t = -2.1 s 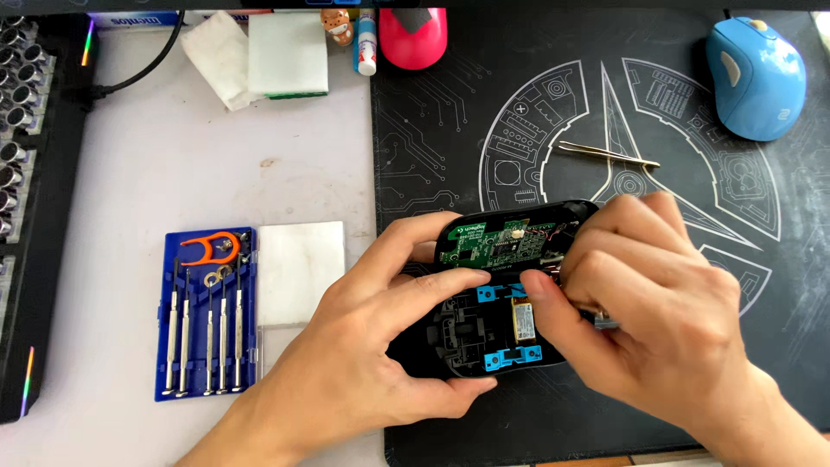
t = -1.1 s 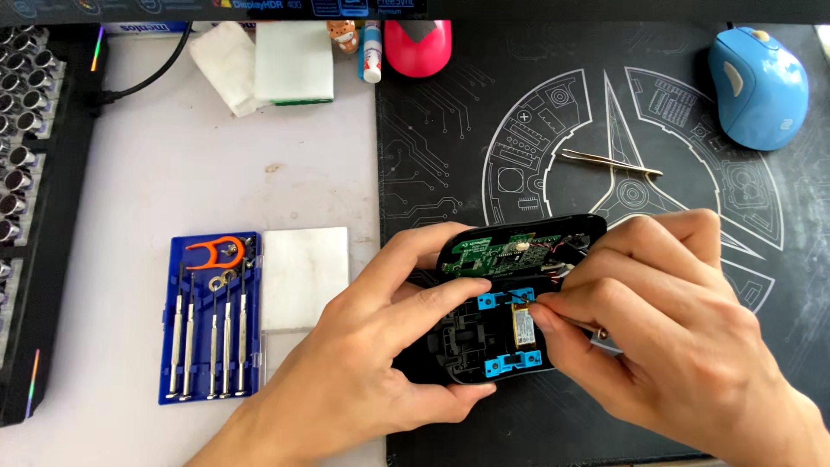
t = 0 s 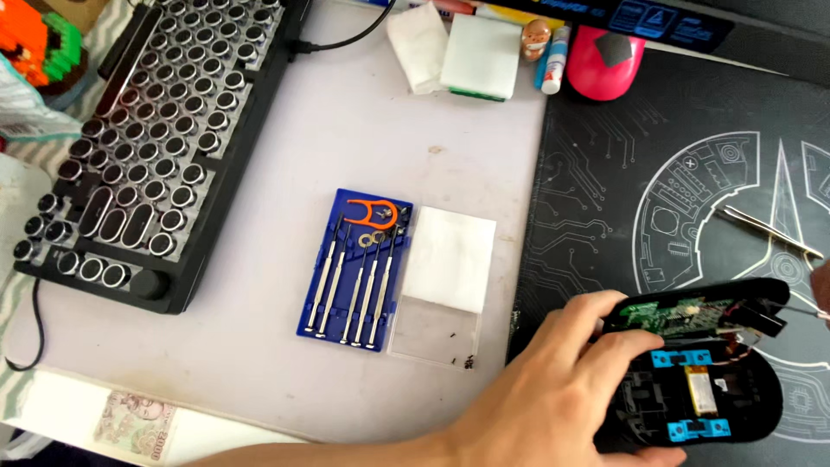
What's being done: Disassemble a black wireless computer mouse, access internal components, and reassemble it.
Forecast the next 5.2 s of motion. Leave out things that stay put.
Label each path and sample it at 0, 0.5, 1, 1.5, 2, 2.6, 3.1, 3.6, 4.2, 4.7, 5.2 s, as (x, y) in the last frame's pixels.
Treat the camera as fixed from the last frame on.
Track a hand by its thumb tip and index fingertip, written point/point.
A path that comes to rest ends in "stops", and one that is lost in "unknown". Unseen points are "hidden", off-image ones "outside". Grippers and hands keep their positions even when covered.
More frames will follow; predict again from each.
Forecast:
black wireless mouse: (694, 366) (689, 380) (692, 376) (691, 372) (691, 372) (692, 372) (692, 372) (672, 336) (679, 327) (688, 332) (709, 346)
small silver precision screwdriver: hidden hidden (772, 252) (769, 256) (768, 257) (769, 257) (769, 256) (794, 260) (810, 260) (808, 262) (817, 261)
left hand: (673, 460)/(651, 337) outside/(653, 350) outside/(658, 350) outside/(656, 349) outside/(656, 348) outside/(657, 346) outside/(656, 348) (615, 413)/(647, 316) (623, 408)/(652, 312) (631, 407)/(654, 305) (639, 372)/(616, 338)

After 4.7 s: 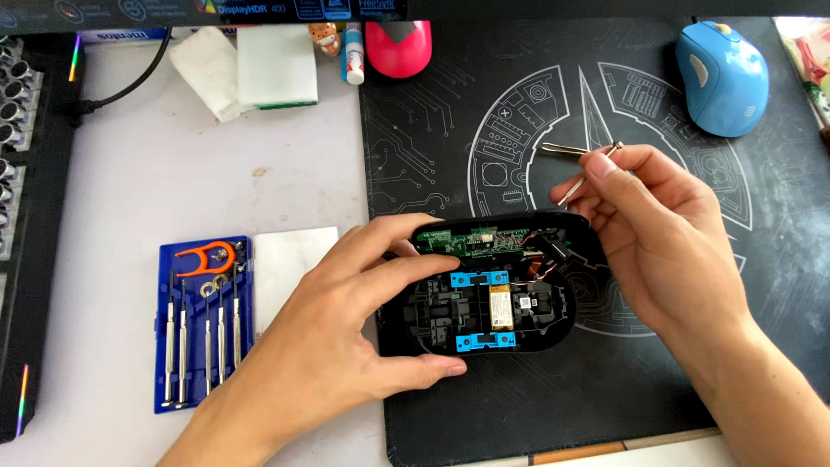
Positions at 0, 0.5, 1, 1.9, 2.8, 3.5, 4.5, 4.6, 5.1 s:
small silver precision screwdriver: (584, 180) (591, 178) (588, 179) (583, 184) (613, 181) (610, 240) (576, 226) stops
left hand: (460, 371)/(456, 268) (455, 337)/(417, 315) (454, 339)/(422, 308) (453, 359)/(448, 261) (455, 363)/(449, 261) (454, 365)/(449, 264) (450, 368)/(460, 273) (452, 366)/(463, 273) (453, 374)/(464, 272)
right hand: (594, 162)/(590, 174) (606, 159)/(597, 171) (605, 158)/(596, 170) (602, 160)/(598, 175) (629, 155)/(624, 165) (599, 240)/(589, 226) (565, 208)/(557, 226) (563, 207)/(555, 226) (561, 207)/(550, 228)

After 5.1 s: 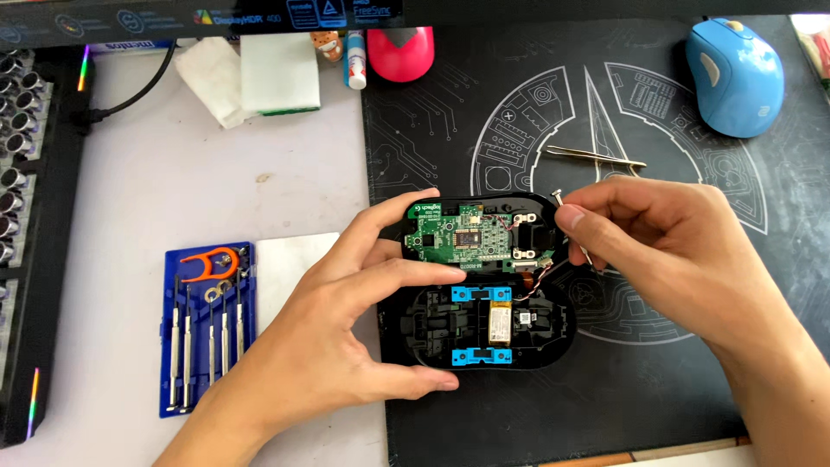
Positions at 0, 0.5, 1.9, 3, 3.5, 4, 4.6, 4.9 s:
black wireless mouse: (482, 283) (481, 287) (485, 284) (415, 310) (435, 313) (468, 328) (438, 261) (449, 264)
small silver precision screwdriver: (575, 231) (576, 230) (576, 225) hidden hidden (542, 241) (299, 343) (299, 360)
left hand: (453, 384)/(463, 281) (458, 391)/(462, 262) (458, 377)/(458, 261) (405, 429)/(420, 278) (430, 411)/(434, 282) (463, 428)/(458, 300) (437, 411)/(441, 296) (443, 369)/(452, 288)
right hand: (565, 212)/(554, 233) (565, 210)/(554, 228) (571, 213)/(563, 218) unknown

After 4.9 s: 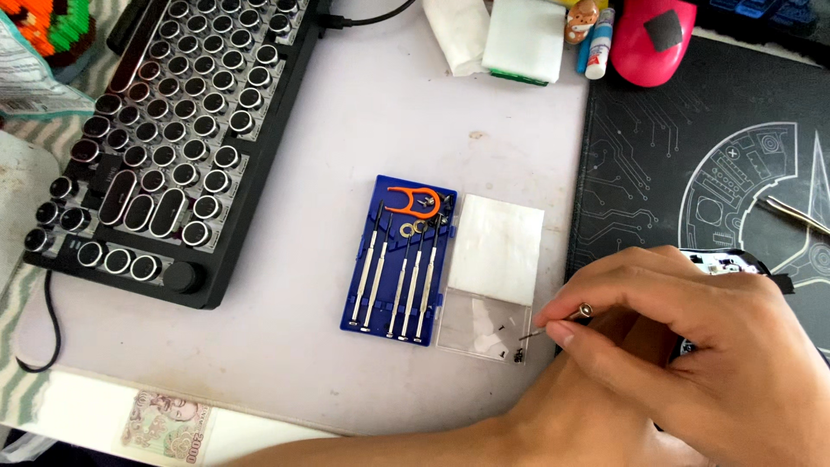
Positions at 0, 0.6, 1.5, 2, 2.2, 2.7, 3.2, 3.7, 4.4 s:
black wireless mouse: (726, 279) (736, 349) (783, 298) outside outside (789, 304) (773, 298) (772, 298) (779, 307)
small silver precision screwdriver: (560, 322) (791, 253) outside outside outside outside outside outside outside
left hand: (695, 379)/(702, 303) (723, 431)/(716, 309) (762, 353)/(711, 222) (805, 414)/(792, 199) (783, 390)/(776, 191) (750, 340)/(730, 189) (723, 306)/(719, 212) (713, 292)/(709, 214) (724, 307)/(706, 217)
right hand: (560, 332)/(542, 321) (739, 258)/(716, 238) outside/(786, 249) outside outside outside outside outside outside

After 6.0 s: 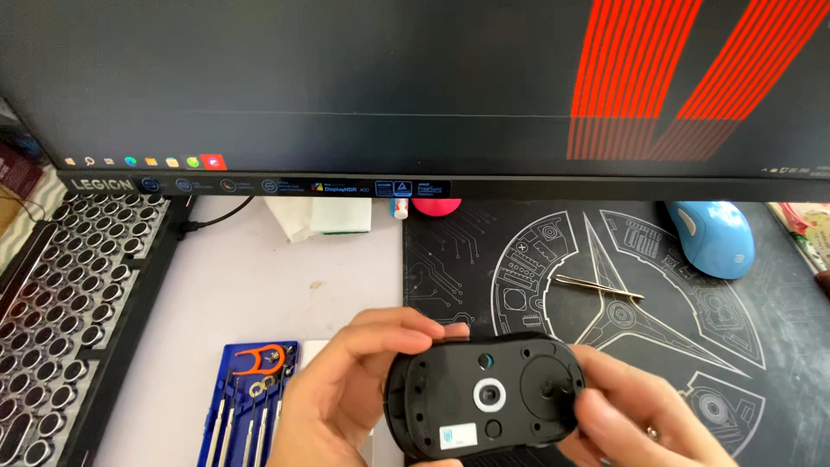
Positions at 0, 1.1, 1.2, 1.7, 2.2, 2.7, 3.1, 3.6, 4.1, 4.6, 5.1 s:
black wireless mouse: (484, 396) (495, 394) (495, 386) (435, 374) (432, 381) (429, 386) (433, 385) (432, 384) (417, 392) (427, 401) (427, 402)
left hand: (462, 466)/(432, 343) (481, 437)/(457, 312) (472, 424)/(442, 308) (389, 355)/(473, 343) (386, 367)/(479, 377) (380, 374)/(483, 378) (381, 405)/(500, 389) (381, 405)/(496, 384) (353, 353)/(471, 325) (379, 350)/(481, 331) (384, 352)/(478, 330)

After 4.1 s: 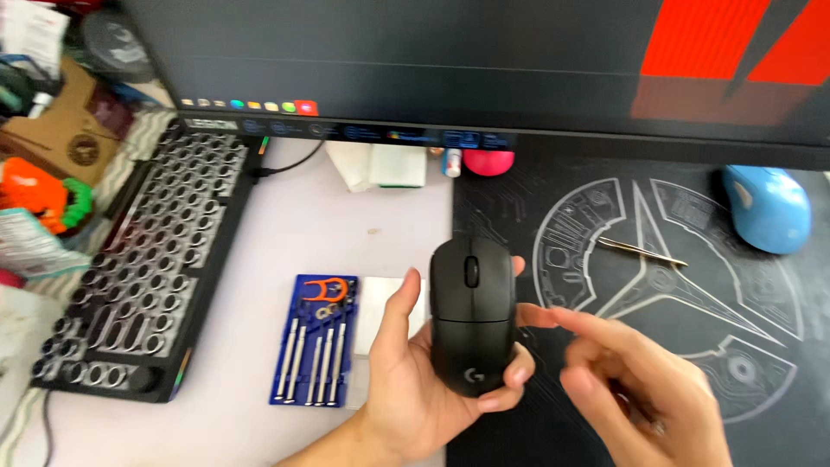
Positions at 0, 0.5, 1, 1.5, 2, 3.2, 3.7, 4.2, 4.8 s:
black wireless mouse: (472, 314) (479, 323) (480, 324) (481, 325) (468, 314) (469, 311) (516, 370) (519, 430) (536, 376)
small silver precision screwdriver: hidden (634, 419) (619, 425) (622, 423) (617, 436) (615, 431) (656, 394) (665, 449) (657, 426)
left hand: (420, 278)/(523, 264) (441, 279)/(531, 270) (445, 280)/(528, 269) (443, 282)/(528, 270) (433, 275)/(514, 257) (436, 269)/(516, 254) (485, 332)/(545, 345) (516, 457)/(548, 377) (522, 414)/(550, 315)
right hand: (565, 373)/(547, 317) (582, 362)/(532, 309) (567, 369)/(530, 311) (568, 367)/(531, 313) (555, 378)/(520, 330) (556, 378)/(520, 325) (599, 367)/(566, 320) (585, 435)/(565, 398) (606, 432)/(583, 327)

